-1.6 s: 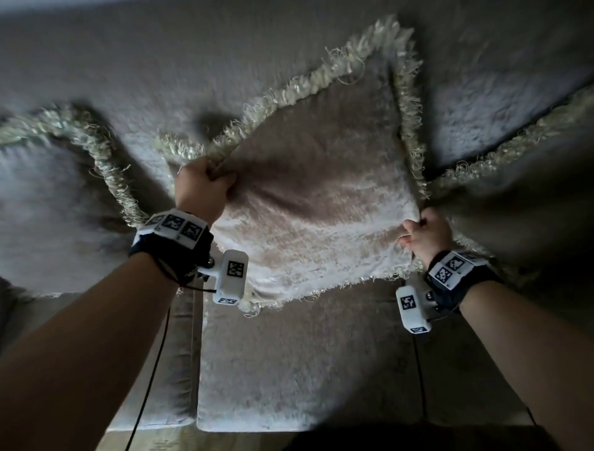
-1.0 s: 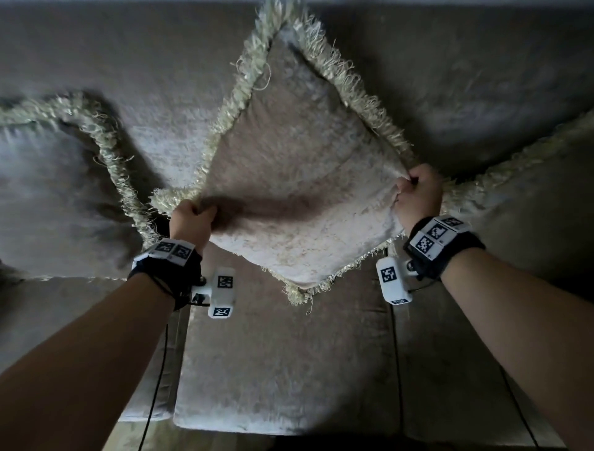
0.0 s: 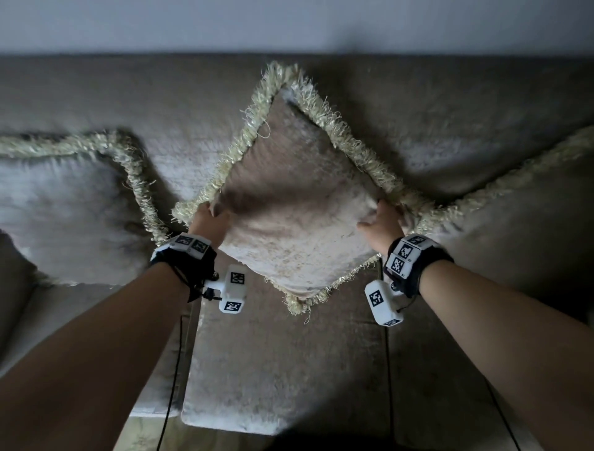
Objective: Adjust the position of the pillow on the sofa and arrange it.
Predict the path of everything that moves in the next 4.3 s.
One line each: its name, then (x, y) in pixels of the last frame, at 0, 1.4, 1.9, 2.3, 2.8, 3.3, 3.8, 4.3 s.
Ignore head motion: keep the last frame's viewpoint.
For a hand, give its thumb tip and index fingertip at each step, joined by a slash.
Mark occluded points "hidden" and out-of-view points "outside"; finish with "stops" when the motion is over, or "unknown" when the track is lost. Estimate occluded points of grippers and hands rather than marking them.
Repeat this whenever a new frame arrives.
fringed velvet pillow: (295, 200) (211, 228) stops
fringed velvet pillow: (70, 214) (70, 214) (70, 214) (70, 214) (81, 203) (74, 201) (44, 193) (53, 186)
left hand: (231, 215)/(218, 212) outside outside outside (7, 190)/outside outside outside outside
right hand: (357, 223)/(373, 204) (48, 269)/(83, 243) (43, 271)/(71, 267) (76, 270)/(95, 265) (109, 252)/(140, 256) (120, 255)/(116, 253) (102, 206)/(100, 203) (111, 212)/(113, 212)

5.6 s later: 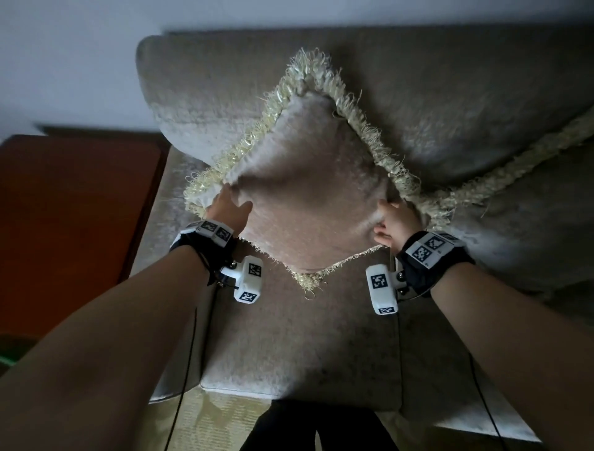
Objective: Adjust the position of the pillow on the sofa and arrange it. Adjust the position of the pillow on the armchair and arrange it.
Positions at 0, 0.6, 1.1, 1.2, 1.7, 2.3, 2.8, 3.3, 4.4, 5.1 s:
fringed velvet pillow: (308, 186) (291, 184) (291, 184) (291, 184) hidden hidden hidden hidden hidden hidden
left hand: (252, 202)/(228, 182) (23, 234)/(22, 228) outside unknown
right hand: (378, 201)/(377, 208) (200, 189)/(205, 194) outside outside outside outside unknown

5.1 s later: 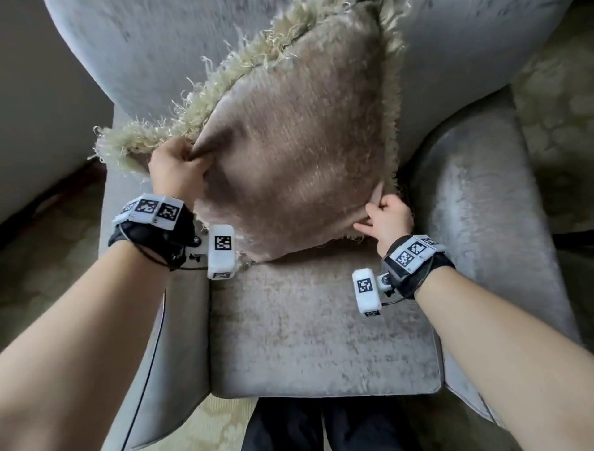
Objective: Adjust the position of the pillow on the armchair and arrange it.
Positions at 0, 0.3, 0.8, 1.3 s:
fringed velvet pillow: (292, 149) (309, 148) (311, 123) (310, 129)
left hand: (210, 158)/(198, 163) (224, 180)/(209, 187) (227, 177)/(214, 177) (223, 177)/(220, 175)
right hand: (368, 207)/(372, 209) (412, 164)/(417, 162) (410, 154)/(415, 153) (394, 150)/(400, 149)

